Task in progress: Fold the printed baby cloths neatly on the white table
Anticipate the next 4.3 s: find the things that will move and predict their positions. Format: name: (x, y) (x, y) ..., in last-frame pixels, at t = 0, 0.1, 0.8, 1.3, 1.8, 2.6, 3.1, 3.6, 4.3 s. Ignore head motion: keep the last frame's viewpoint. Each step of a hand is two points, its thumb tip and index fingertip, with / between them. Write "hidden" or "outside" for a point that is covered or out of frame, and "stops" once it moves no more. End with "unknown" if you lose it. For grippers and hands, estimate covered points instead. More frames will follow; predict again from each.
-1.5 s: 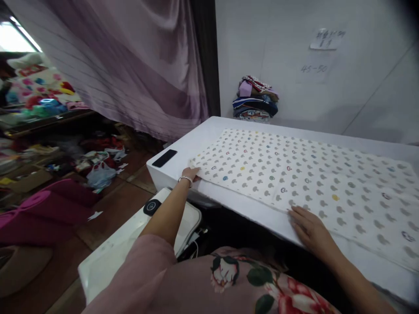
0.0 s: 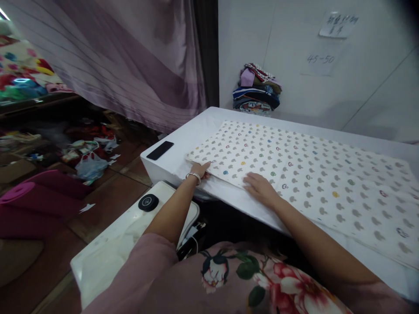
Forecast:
white mushroom-print baby cloth: (295, 167) (294, 167) (295, 169) (296, 164) (291, 166) (282, 162) stops
left hand: (210, 163)/(208, 170) (211, 162)/(208, 170) (211, 162)/(209, 171) (204, 164)/(203, 166) (195, 165)/(193, 168) (243, 174)/(244, 169) (259, 179)/(263, 173) (262, 178)/(263, 170) (263, 179)/(264, 171)
right hand: (245, 187)/(242, 180) (245, 186)/(242, 178) (233, 179)/(231, 169) (230, 177)/(228, 169) (225, 177)/(221, 170) (308, 192)/(304, 184) (295, 189)/(293, 178) (335, 201)/(335, 192) (411, 238)/(416, 234)

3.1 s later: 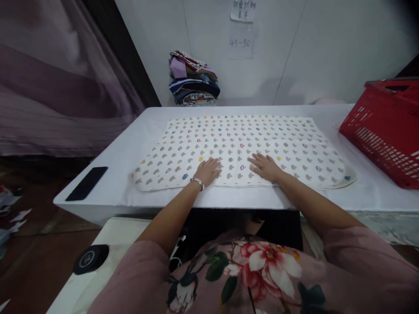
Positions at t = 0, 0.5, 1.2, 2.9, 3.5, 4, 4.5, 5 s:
left hand: (221, 171)/(223, 164) (223, 169)/(222, 161) (224, 170)/(223, 162) (178, 138)/(172, 136) (194, 139)/(189, 135) (208, 146)/(203, 139) (209, 157)/(205, 149) (192, 163)/(189, 154)
right hand: (252, 168)/(249, 159) (280, 166)/(279, 158) (325, 172)/(327, 167) unknown

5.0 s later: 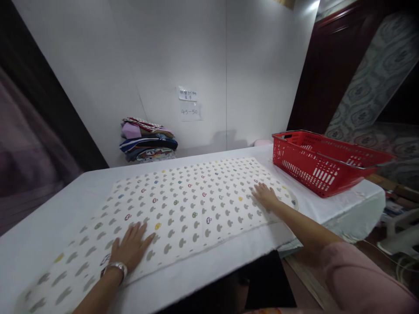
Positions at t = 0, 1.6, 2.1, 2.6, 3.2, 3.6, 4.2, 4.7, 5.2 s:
white mushroom-print baby cloth: (196, 202) (196, 202) (201, 201) (227, 194) (235, 192) (235, 189) stops
left hand: (148, 236)/(144, 223) (92, 255)/(74, 256) (77, 260)/(85, 266) (182, 176)/(180, 183) (264, 230)/(268, 221) (225, 236)/(227, 220) (221, 233)/(229, 226) (218, 234)/(225, 232) (214, 236)/(218, 225)

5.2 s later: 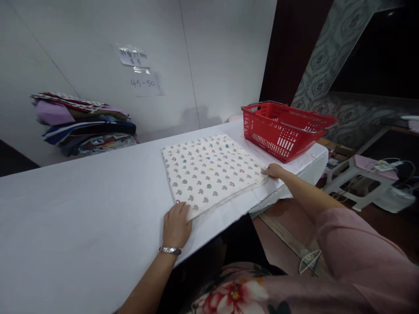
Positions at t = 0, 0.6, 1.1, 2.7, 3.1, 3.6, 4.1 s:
white mushroom-print baby cloth: (209, 167) (213, 168) (191, 189) (184, 191) stops
left hand: (187, 219)/(191, 207) (178, 214)/(176, 202) (94, 228)/(100, 220) (148, 270)/(163, 251) (147, 272)/(162, 250) (143, 278)/(161, 254) (145, 277)/(160, 255)

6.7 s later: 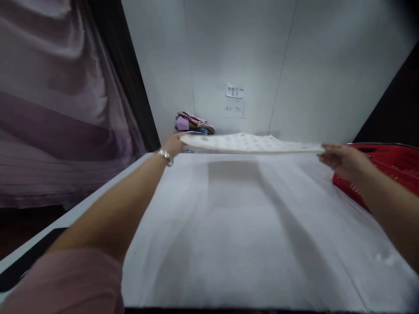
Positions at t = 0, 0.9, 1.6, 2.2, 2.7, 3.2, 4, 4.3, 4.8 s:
white mushroom-print baby cloth: (245, 143) (240, 192) stops
left hand: (188, 144)/(191, 140) (188, 218)/(193, 216) (223, 228)/(227, 224) (231, 225)/(231, 223) (231, 223)/(230, 221) (239, 228)/(243, 228) (242, 227)/(244, 224) (244, 228)/(246, 223) (244, 229)/(246, 227)
right hand: (323, 152)/(324, 146) (312, 231)/(312, 227) (267, 232)/(261, 226) (255, 229)/(250, 221) (261, 226)/(252, 220) (261, 225)/(256, 225) (259, 225)/(254, 224) (256, 225)/(252, 225) (256, 229)/(253, 229)

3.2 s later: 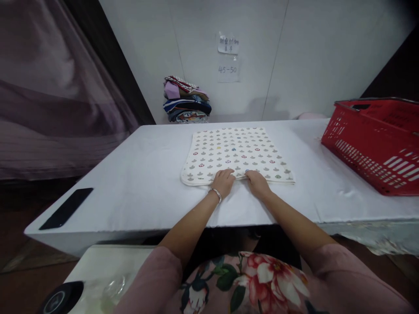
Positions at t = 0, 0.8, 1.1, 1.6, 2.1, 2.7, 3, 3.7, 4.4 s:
left hand: (231, 181)/(235, 181) (234, 181)/(236, 179) (235, 181)/(237, 178) (235, 182)/(237, 181) (235, 182)/(239, 179) (238, 180)/(237, 181) (238, 178)/(236, 182) (242, 180)/(243, 181) (241, 180)/(243, 179)

